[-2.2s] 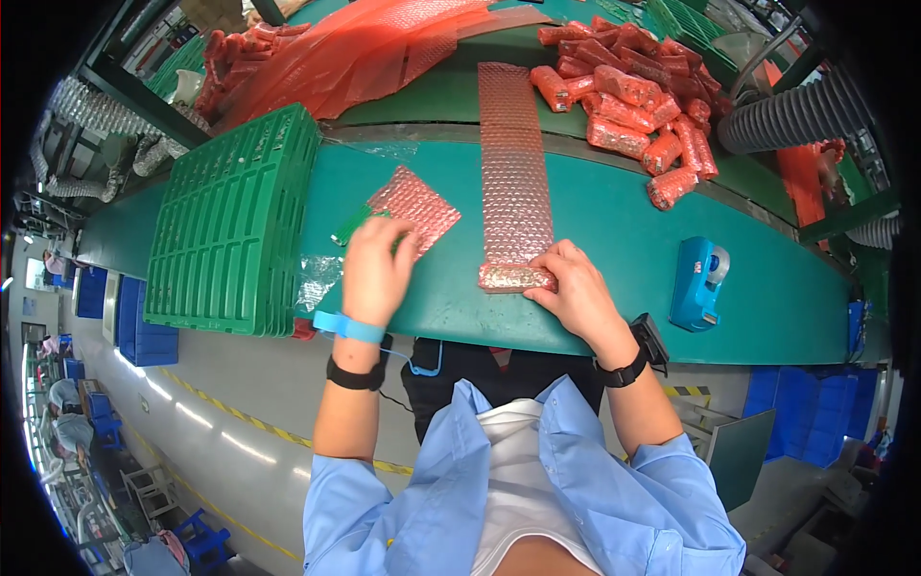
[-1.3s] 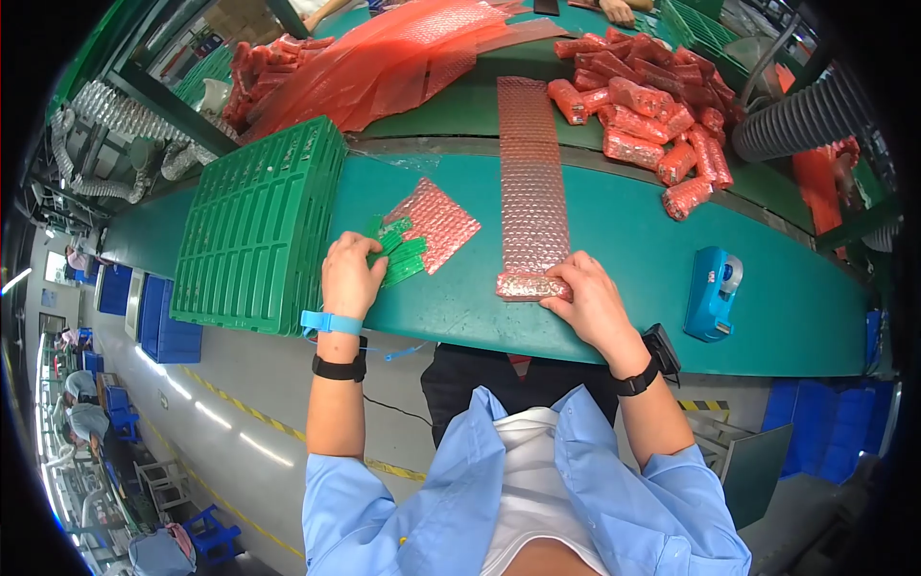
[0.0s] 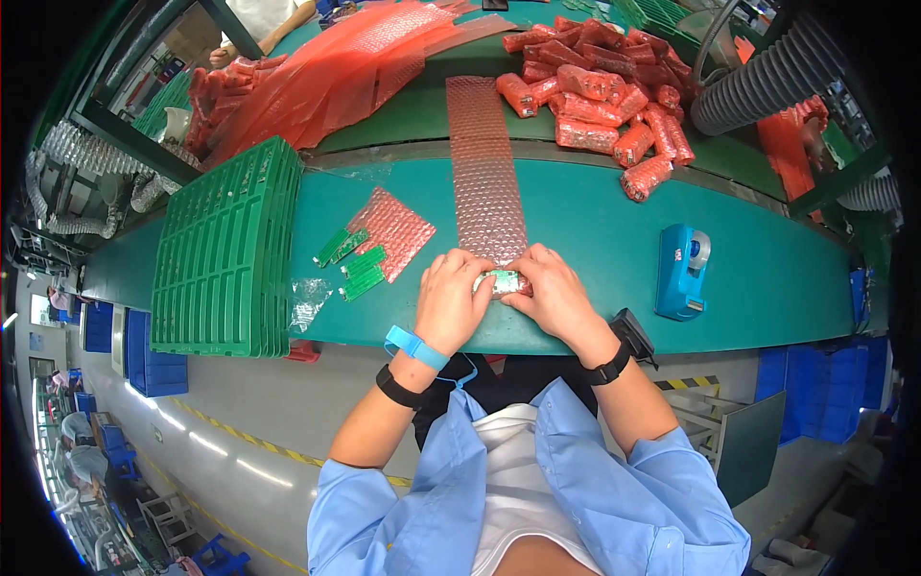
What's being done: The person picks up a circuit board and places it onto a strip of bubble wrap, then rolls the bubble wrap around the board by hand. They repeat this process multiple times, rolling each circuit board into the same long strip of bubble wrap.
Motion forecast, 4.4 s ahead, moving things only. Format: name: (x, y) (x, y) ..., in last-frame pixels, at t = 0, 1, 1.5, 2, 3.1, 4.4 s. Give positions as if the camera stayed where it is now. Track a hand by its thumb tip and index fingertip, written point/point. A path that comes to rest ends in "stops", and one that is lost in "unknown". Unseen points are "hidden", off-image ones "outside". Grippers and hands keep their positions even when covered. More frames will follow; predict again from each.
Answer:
long pink bubble wrap strip: (486, 189) (482, 191) (469, 193) (470, 195) (442, 196) (474, 208)
green circuit board: (498, 281) (479, 279) (495, 288) (489, 291) (469, 291) hidden
left hand: (477, 289)/(474, 277) (459, 295)/(467, 277) (476, 302)/(484, 283) (479, 312)/(492, 293) (447, 313)/(447, 292) (461, 303)/(454, 270)
right hand: (492, 309)/(496, 278) (487, 309)/(493, 283) (480, 309)/(483, 285) (484, 311)/(484, 287) (465, 311)/(458, 288) (479, 324)/(484, 294)

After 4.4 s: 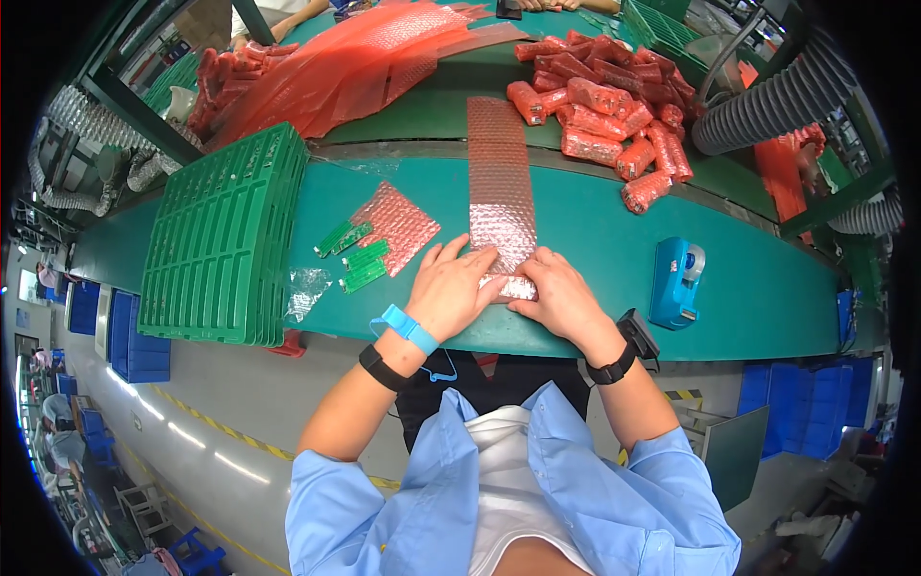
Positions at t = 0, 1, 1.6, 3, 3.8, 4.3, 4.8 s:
green circuit board: (363, 276) (365, 270) (445, 296) (495, 296) (495, 295) hidden hidden
left hand: (485, 292)/(478, 261) (359, 286)/(349, 265) (430, 304)/(424, 293) (466, 284)/(471, 271) (471, 322)/(467, 288) (472, 282)/(463, 268) (483, 259)/(473, 240)
right hand: (500, 314)/(506, 285) (493, 324)/(500, 293) (507, 317)/(513, 287) (501, 319)/(499, 298) (493, 315)/(489, 296) (492, 275)/(495, 273) (497, 275)/(499, 253)

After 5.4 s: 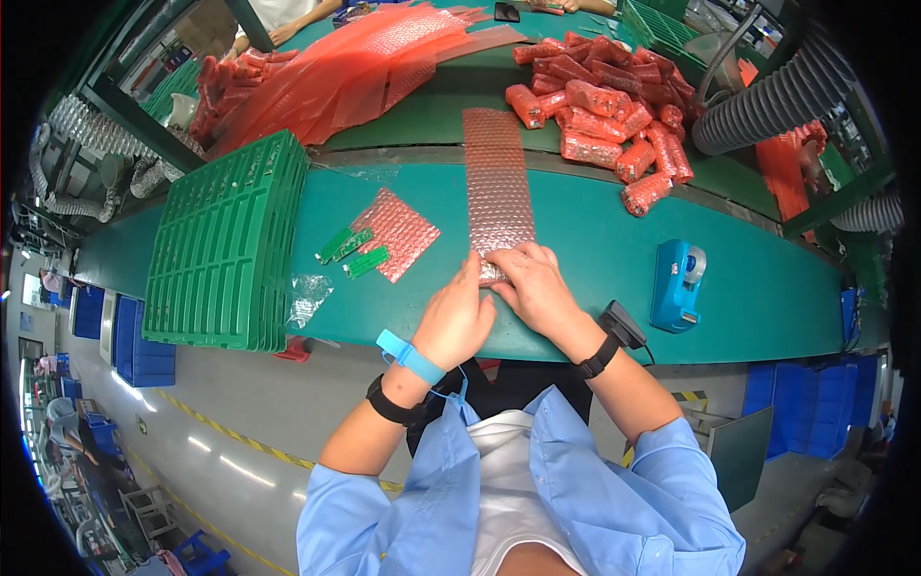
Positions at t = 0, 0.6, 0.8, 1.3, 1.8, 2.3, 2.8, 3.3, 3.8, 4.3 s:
long pink bubble wrap strip: (498, 200) (477, 197) (470, 198) (494, 199) (493, 195) (500, 196) (501, 200) (491, 195) (481, 199) (489, 201)
green circuit board: (366, 262) (366, 262) (366, 262) (368, 261) (410, 269) (477, 257) (502, 273) (497, 268) (534, 250) (516, 257)
left hand: (476, 304)/(456, 250) (463, 304)/(432, 254) (450, 309)/(429, 264) (346, 286)/(338, 265) (394, 284)/(391, 252) (475, 297)/(469, 259) (467, 278)/(467, 271) (460, 283)/(458, 264) (457, 299)/(459, 276) (463, 297)/(465, 274)
right hand: (482, 296)/(475, 261) (456, 289)/(455, 271) (451, 299)/(452, 275) (477, 298)/(467, 265) (476, 292)/(473, 236) (483, 302)/(486, 224) (480, 304)/(482, 229) (476, 297)/(473, 270) (505, 266)/(502, 234) (495, 275)/(508, 244)

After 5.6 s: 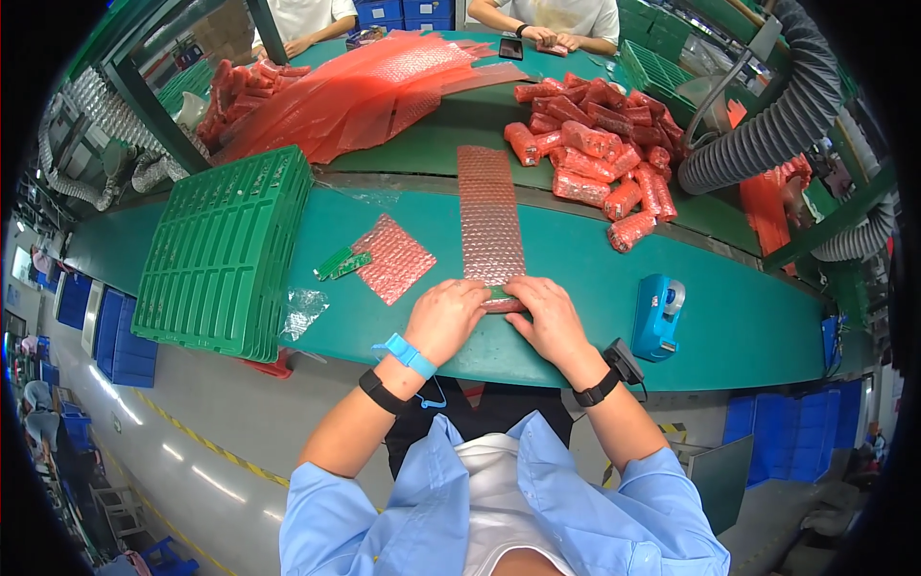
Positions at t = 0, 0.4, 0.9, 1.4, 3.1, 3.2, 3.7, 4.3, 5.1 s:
long pink bubble wrap strip: (491, 230) (498, 253) (489, 251) (510, 247) (506, 247) (506, 248) (501, 247) (496, 251) (483, 252)
green circuit board: (350, 265) (350, 265) (350, 265) (369, 255) (466, 285) (466, 286) (462, 302) (480, 311) (494, 306)
left hand: (470, 321)/(473, 303) (475, 328)/(473, 319) (458, 304)/(451, 302) (360, 271)/(358, 260) (467, 309)/(458, 293) (466, 310)/(458, 295) (460, 322)/(451, 302) (448, 319)/(437, 296) (445, 331)/(432, 301)
right hand: (496, 324)/(497, 296) (503, 340)/(502, 314) (488, 316)/(492, 300) (509, 304)/(527, 295) (482, 327)/(485, 296) (482, 328)/(485, 298) (472, 327)/(470, 303) (471, 331)/(471, 305) (492, 311)/(485, 299)

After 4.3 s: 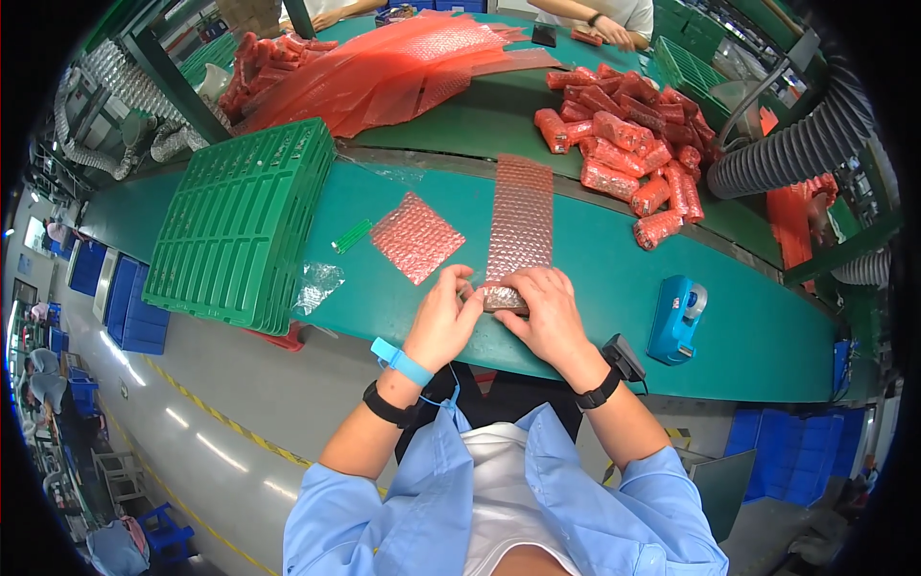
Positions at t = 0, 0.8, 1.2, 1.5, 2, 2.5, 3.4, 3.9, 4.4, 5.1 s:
long pink bubble wrap strip: (521, 235) (508, 235) (493, 235) (492, 236) (499, 240) (511, 241) (526, 238) (539, 242) (537, 241) (547, 239)
green circuit board: (499, 297) (510, 292) (478, 292) (479, 295) (482, 305) (492, 303) (506, 301) (521, 299) (528, 301) (543, 298)
left hand: (466, 303)/(456, 278) (462, 315)/(450, 283) (455, 313)/(446, 292) (453, 308)/(442, 301) (455, 311)/(446, 313) (462, 310)/(456, 311) (483, 312)/(472, 298) (486, 298)/(488, 286) (497, 287)/(507, 270) (509, 333)/(517, 291)
right hand: (489, 317)/(491, 289) (513, 298)/(507, 285) (488, 299)/(482, 285) (483, 317)/(480, 298) (483, 329)/(481, 310) (491, 328)/(490, 309) (497, 325)/(498, 298) (509, 324)/(510, 296) (518, 328)/(518, 302) (529, 324)/(525, 296)

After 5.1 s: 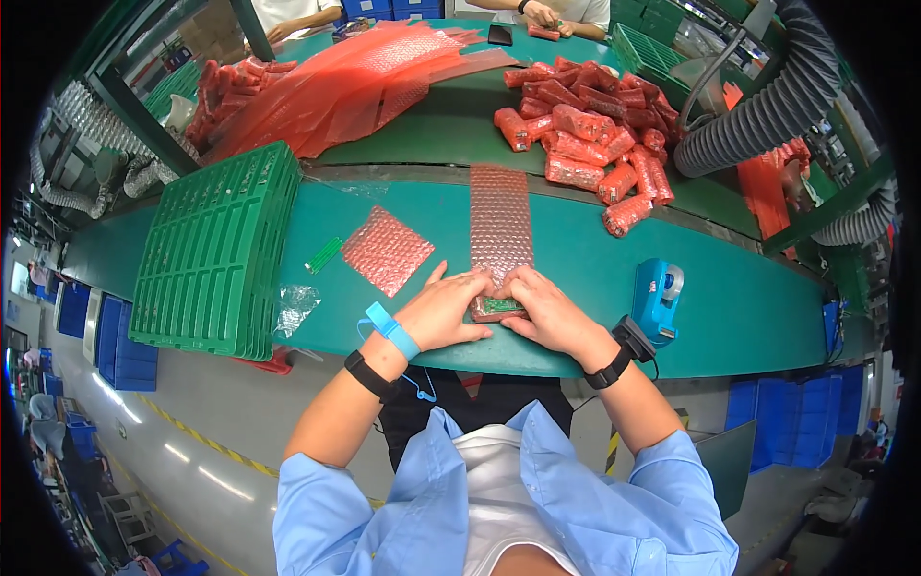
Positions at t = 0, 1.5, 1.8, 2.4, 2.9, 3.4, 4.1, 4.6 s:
long pink bubble wrap strip: (501, 243) (504, 220) (523, 216) (556, 211) (553, 213) (549, 213) (530, 234) (533, 225)
green circuit board: (322, 255) (322, 255) (322, 255) (379, 226) (521, 258) (521, 259) hidden hidden
left hand: (473, 340)/(477, 299) (473, 242)/(461, 246) (414, 225)/(407, 217) (405, 225)/(398, 220) (523, 261)/(527, 252) (517, 275)/(527, 254) (508, 275)/(508, 262) (518, 265)/(512, 244)
right hand: (492, 330)/(484, 303) (501, 268)/(510, 247) (514, 278)/(522, 251) (542, 265)/(550, 240) (537, 271)/(544, 246) (537, 271)/(543, 247) (526, 272)/(530, 259) (519, 246)/(523, 241)

